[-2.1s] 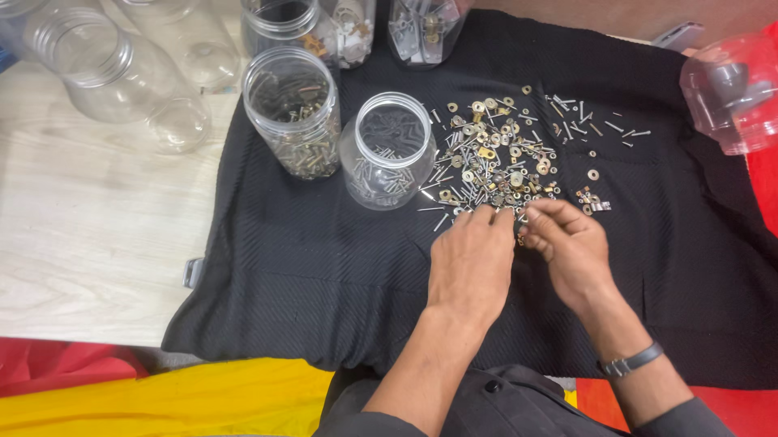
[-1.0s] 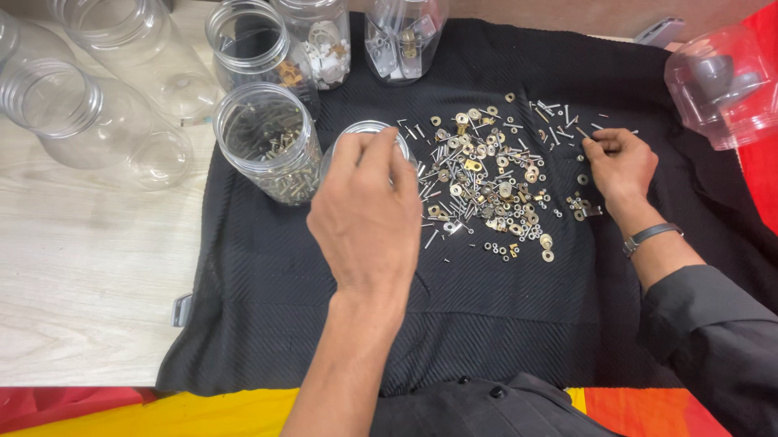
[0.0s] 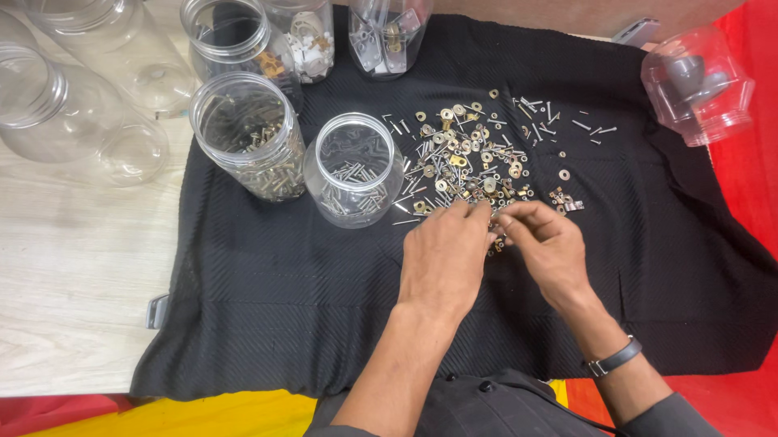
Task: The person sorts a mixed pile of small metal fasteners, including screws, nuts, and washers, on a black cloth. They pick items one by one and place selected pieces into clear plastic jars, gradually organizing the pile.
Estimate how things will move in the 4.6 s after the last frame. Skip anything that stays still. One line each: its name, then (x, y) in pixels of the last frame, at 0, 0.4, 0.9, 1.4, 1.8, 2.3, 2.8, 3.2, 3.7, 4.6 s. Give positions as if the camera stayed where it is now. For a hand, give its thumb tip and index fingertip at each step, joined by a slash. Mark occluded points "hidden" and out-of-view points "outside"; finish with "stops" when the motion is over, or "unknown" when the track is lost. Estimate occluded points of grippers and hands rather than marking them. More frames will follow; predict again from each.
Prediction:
left hand: (491, 233)/(482, 214) (472, 228)/(474, 213) (367, 145)/(357, 144) (393, 150)/(377, 143) (443, 164)/(430, 162) (470, 190)/(458, 186) (474, 226)/(475, 212) (471, 222)/(474, 208) (367, 155)/(357, 131) (484, 212)/(479, 205)
right hand: (504, 220)/(498, 213) (511, 219)/(502, 214) (592, 159)/(598, 152) (600, 142)/(608, 136) (597, 145)/(603, 144) (594, 143)/(597, 145) (494, 214)/(486, 208) (503, 206)/(490, 207) (590, 137)/(595, 130) (586, 141)/(592, 140)

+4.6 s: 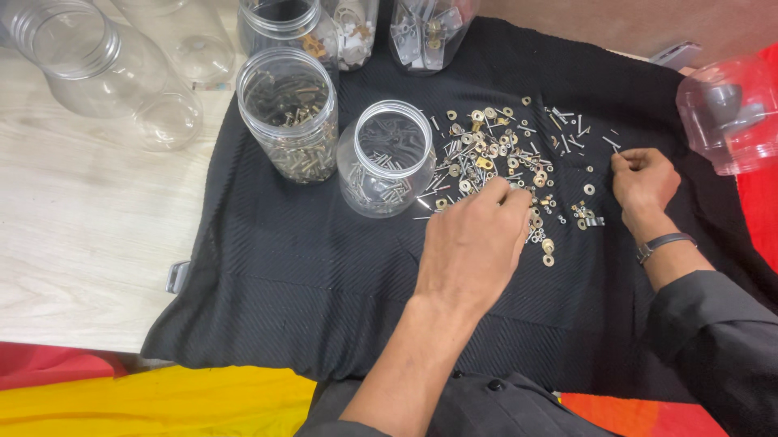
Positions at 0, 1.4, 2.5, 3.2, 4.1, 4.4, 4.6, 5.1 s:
left hand: (525, 215)/(521, 208) (514, 214)/(512, 202) (487, 170)/(480, 151) (510, 241)/(511, 236) (422, 130)/(413, 131) (418, 128)/(407, 114) (446, 130)/(435, 118) (521, 209)/(511, 201)
right hand: (617, 159)/(623, 159) (579, 153)/(585, 150) (592, 151)/(595, 154) (519, 224)/(509, 219) (584, 149)/(588, 144) (584, 152)/(586, 144) (580, 146)/(585, 134) (585, 159)/(587, 154)

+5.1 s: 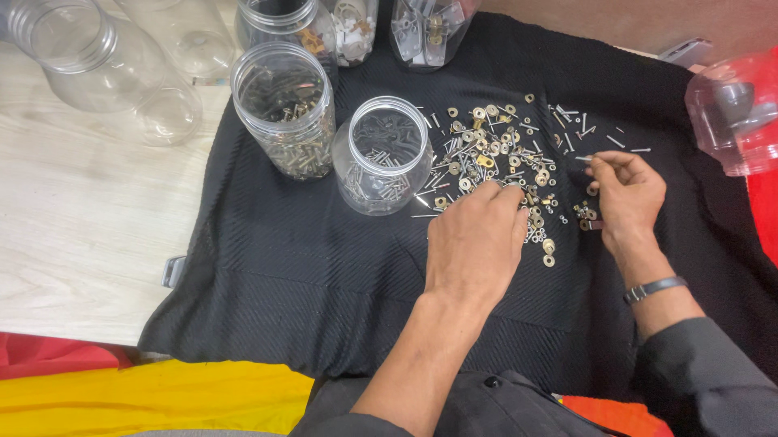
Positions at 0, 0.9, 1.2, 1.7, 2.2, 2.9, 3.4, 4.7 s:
left hand: (525, 212)/(515, 203) (490, 224)/(494, 210) (484, 248)/(483, 242) (524, 251)/(515, 250) (423, 151)/(419, 141) (433, 144)/(430, 121) (527, 221)/(541, 202) (384, 136)/(379, 123)
right hand: (592, 160)/(594, 156) (516, 225)/(508, 215) (493, 269)/(493, 256) (528, 248)/(518, 247) (593, 224)/(595, 213) (598, 213)/(600, 203) (558, 219)/(562, 192) (576, 150)/(578, 150)

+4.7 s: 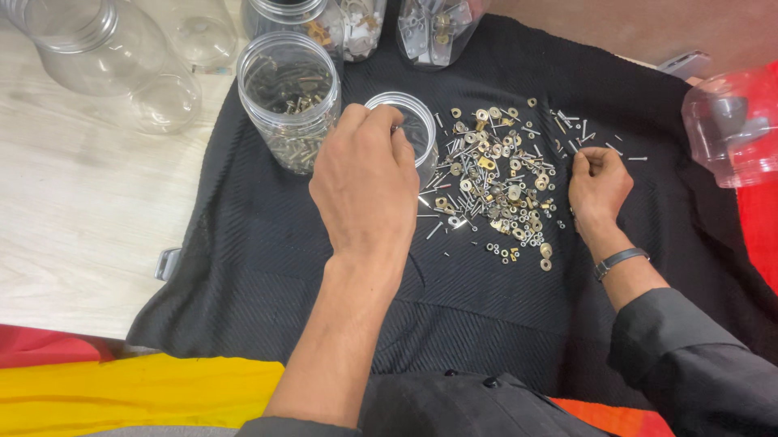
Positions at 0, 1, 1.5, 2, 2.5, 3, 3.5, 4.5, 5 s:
left hand: (400, 127)/(396, 114) (503, 231)/(504, 220) (501, 235)/(499, 228) (486, 180)/(473, 178) (394, 125)/(380, 106) (513, 234)/(519, 223) (512, 217)/(508, 208) (387, 127)/(377, 107) (509, 230)/(511, 210)
right hand: (580, 153)/(581, 154) (525, 226)/(514, 214) (560, 146)/(565, 136) (569, 153)/(575, 153) (531, 217)/(534, 211) (525, 224)/(521, 219) (546, 199)/(535, 198) (591, 151)/(595, 150) (528, 219)/(517, 216)

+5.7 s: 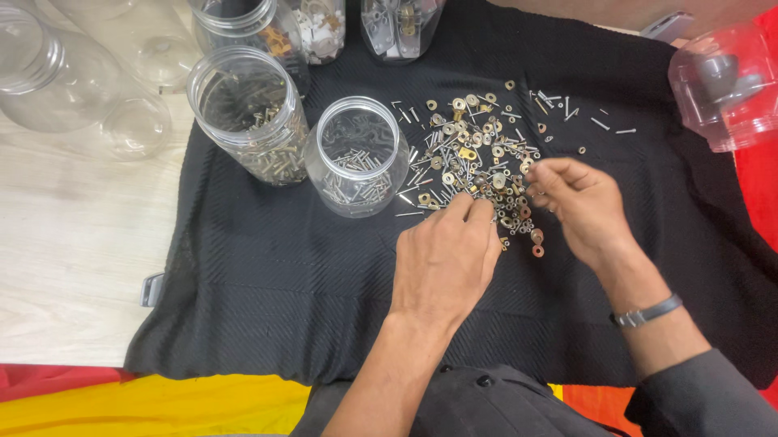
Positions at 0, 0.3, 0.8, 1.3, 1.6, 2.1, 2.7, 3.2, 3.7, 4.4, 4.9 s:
slender silver bolt: hidden hidden (564, 104) (564, 104) (564, 104) (564, 104) (564, 104) (564, 104) (564, 104) (564, 104) (578, 111)
left hand: (494, 227)/(485, 218) (455, 225)/(452, 219) (390, 156)/(379, 146) (299, 112)/(276, 95) (302, 112)/(282, 92) (354, 152)/(332, 126) (474, 237)/(466, 218) (465, 183)/(454, 183) (386, 133)/(377, 117) (496, 208)/(487, 204) (502, 229)/(493, 229)
right hand: (545, 174)/(536, 173) (579, 121)/(593, 104) (573, 121)/(574, 115) (575, 124)/(579, 118) (588, 129)/(594, 124) (499, 201)/(495, 188) (482, 219)/(472, 210) (509, 212)/(492, 199) (538, 201)/(527, 187) (570, 122)/(578, 116) (582, 122)/(586, 122)

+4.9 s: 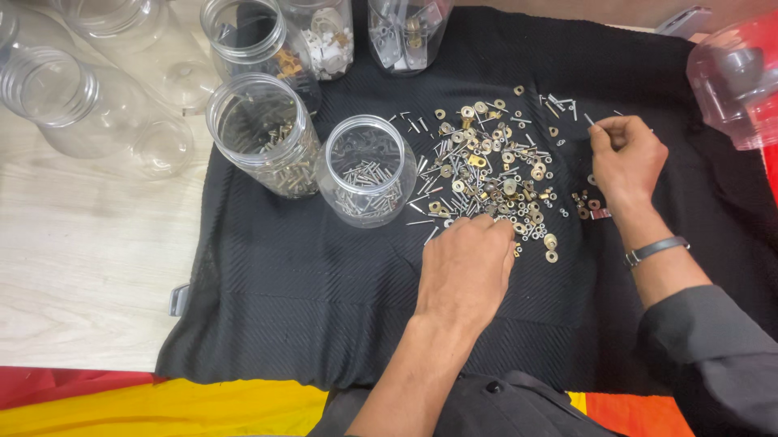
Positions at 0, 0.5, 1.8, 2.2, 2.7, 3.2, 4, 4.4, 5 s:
long silver screw: (612, 128) (612, 128) (612, 128) (615, 127) hidden hidden (561, 168) (506, 223) (387, 147)
left hand: (512, 245)/(503, 245) (511, 246)/(511, 217) (444, 169)/(438, 153) (507, 217)/(501, 209) (508, 226)/(500, 218) (494, 227)/(489, 221) (505, 221)/(490, 191) (496, 226)/(498, 210) (398, 147)/(386, 128)
right hand: (596, 129)/(600, 128) (520, 233)/(513, 219) (594, 134)/(611, 114) (617, 124)/(618, 115) (610, 136)/(614, 125) (618, 139)/(629, 141) (568, 174)/(562, 160) (519, 219)/(504, 189) (642, 135)/(648, 125)

